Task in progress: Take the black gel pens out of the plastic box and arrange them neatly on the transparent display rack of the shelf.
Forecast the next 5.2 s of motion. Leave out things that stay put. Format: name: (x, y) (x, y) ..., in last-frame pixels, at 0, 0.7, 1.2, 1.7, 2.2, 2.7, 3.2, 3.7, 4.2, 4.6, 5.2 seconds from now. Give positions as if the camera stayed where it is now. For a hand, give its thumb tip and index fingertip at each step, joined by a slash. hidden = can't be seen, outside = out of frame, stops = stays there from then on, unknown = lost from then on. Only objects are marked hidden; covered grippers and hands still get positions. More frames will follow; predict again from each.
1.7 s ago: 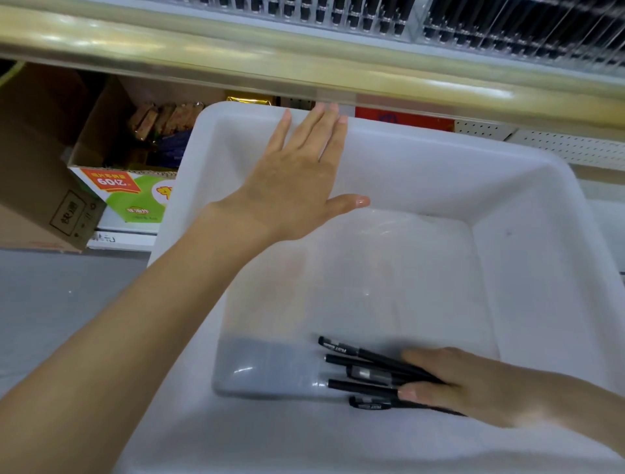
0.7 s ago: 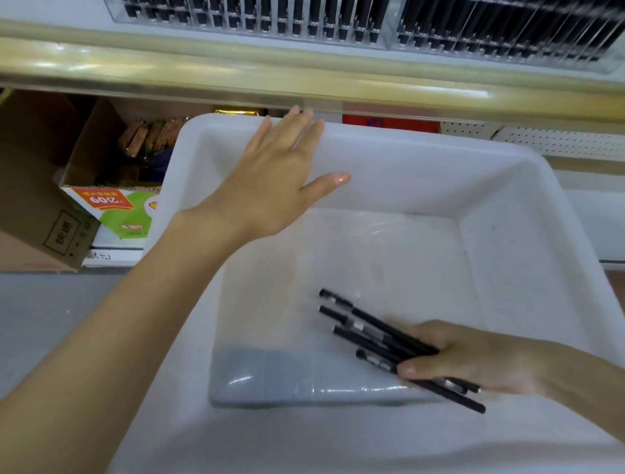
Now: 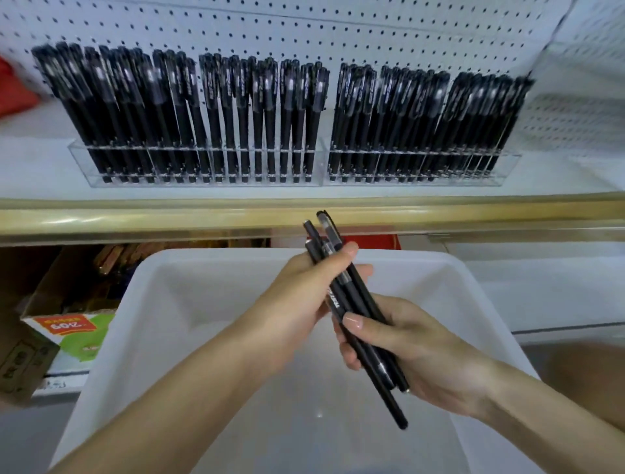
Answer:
black gel pen: (368, 362) (438, 311) (474, 271) (518, 177) (506, 129) (498, 126) (531, 78) (482, 119) (478, 119) (478, 119) hidden
black gel pen: (357, 283) (399, 237) (372, 181) (387, 197) (390, 193) (384, 197) (383, 200) (386, 198) (387, 198) (414, 218) (534, 85)
black gel pen: (352, 298) (404, 252) (371, 194) (386, 208) (389, 204) (382, 207) (381, 210) (384, 209) (384, 209) (409, 226) (398, 227)
black gel pen: (364, 319) (412, 273) (376, 221) (389, 237) (391, 231) (382, 234) (382, 237) (384, 236) (385, 236) (403, 254) (390, 253)
black gel pen: (350, 315) (406, 274) (368, 222) (375, 236) (379, 231) (371, 235) (371, 237) (372, 236) (373, 236) (390, 251) (380, 251)
left hand: (358, 239)/(362, 258) (398, 217)/(411, 215) (372, 162)/(387, 156) (388, 174)/(406, 164) (395, 166)/(411, 157) (387, 169)/(404, 162) (385, 172)/(405, 164) (388, 170)/(407, 164) (388, 170)/(406, 162) (421, 189)/(439, 189) (410, 195)/(431, 196)
right hand: (341, 318)/(337, 332) (436, 285)/(413, 309) (502, 279)/(467, 274) (518, 205)/(477, 198) (481, 144)/(472, 143) (495, 105)/(512, 69) (534, 61)/(565, 34) (492, 94)/(492, 67) (492, 102)/(496, 67) (419, 141)/(416, 164) (561, 37)/(596, 9)

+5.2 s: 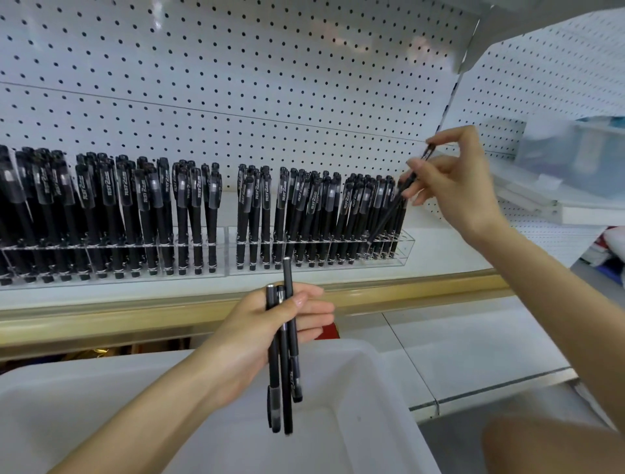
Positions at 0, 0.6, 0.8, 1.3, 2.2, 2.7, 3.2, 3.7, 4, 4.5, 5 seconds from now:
black gel pen: (401, 193) (393, 193) (380, 215) (371, 221) hidden hidden hidden hidden hidden hidden hidden
black gel pen: (292, 329) (288, 329) (289, 332) (294, 334) (338, 272) (375, 229) (421, 246) (429, 202) (412, 201) (396, 216) (392, 216)
black gel pen: (284, 360) (280, 358) (282, 362) (285, 361) (295, 384) (301, 384) (319, 356) (315, 346) (311, 342) (317, 345) (325, 347)
black gel pen: (273, 359) (269, 357) (271, 360) (273, 360) (283, 376) (289, 382) (308, 355) (304, 346) (300, 343) (305, 345) (313, 348)
left hand: (303, 295)/(324, 294) (295, 293)/(317, 290) (298, 296)/(319, 292) (304, 298)/(324, 295) (327, 309)/(346, 317) (325, 312)/(345, 317) (330, 289)/(348, 290) (321, 279)/(341, 277) (317, 275)/(337, 274) (322, 275)/(341, 276) (330, 279)/(349, 278)
right hand: (415, 159)/(433, 143) (402, 168)/(416, 155) (384, 187)/(392, 178) (384, 199)/(378, 190) (351, 216)/(333, 232) (372, 233)/(352, 247) (437, 249)/(425, 244) (453, 177)/(459, 163) (428, 180)/(436, 167) (402, 188)/(410, 173) (398, 196)/(404, 178)

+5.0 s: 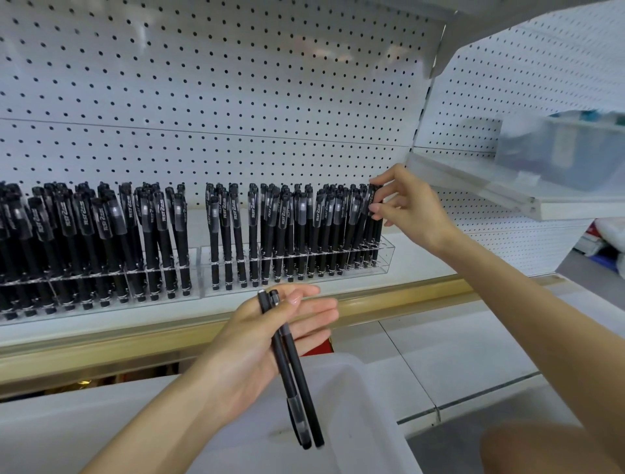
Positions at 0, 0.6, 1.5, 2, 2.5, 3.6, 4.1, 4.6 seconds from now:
black gel pen: (298, 368) (301, 370) (299, 366) (311, 321) (327, 292) (350, 296) (396, 216) (378, 225)
black gel pen: (285, 370) (289, 370) (288, 368) (302, 327) (313, 319) (292, 332) stops
left hand: (300, 296)/(321, 294) (305, 297)/(323, 295) (302, 296)/(321, 294) (289, 263)/(308, 254) (303, 271)/(323, 269) (289, 277)/(306, 268) (293, 280)/(311, 270) (288, 277)/(307, 267)
right hand: (371, 205)/(374, 186) (371, 197)/(375, 188) (371, 197)/(364, 182) (320, 346)/(322, 353) (355, 306)/(357, 309) (344, 290)/(337, 218) (400, 195)/(409, 164) (380, 206)/(380, 171)

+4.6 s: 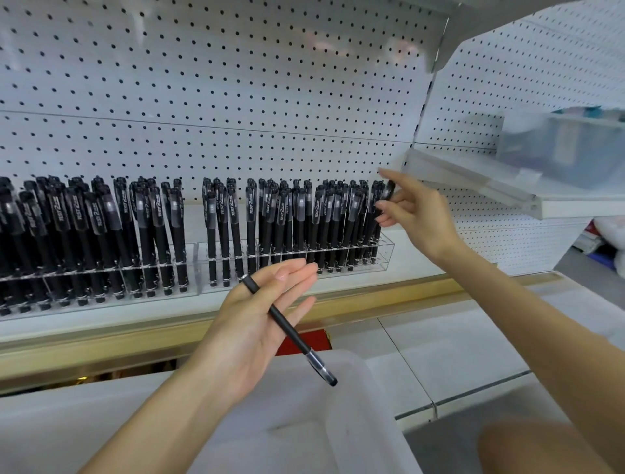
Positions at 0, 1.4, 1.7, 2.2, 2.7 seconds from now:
black gel pen: (291, 331) (369, 256) (411, 211) (397, 208) (376, 224)
left hand: (286, 274)/(305, 264) (324, 281)/(339, 266) (343, 225)/(355, 209) (374, 213)/(364, 173) (364, 206)/(362, 172)
right hand: (380, 203)/(380, 167) (387, 233)/(371, 239) (422, 189)/(453, 168) (398, 192)/(405, 176) (378, 198)/(369, 172)

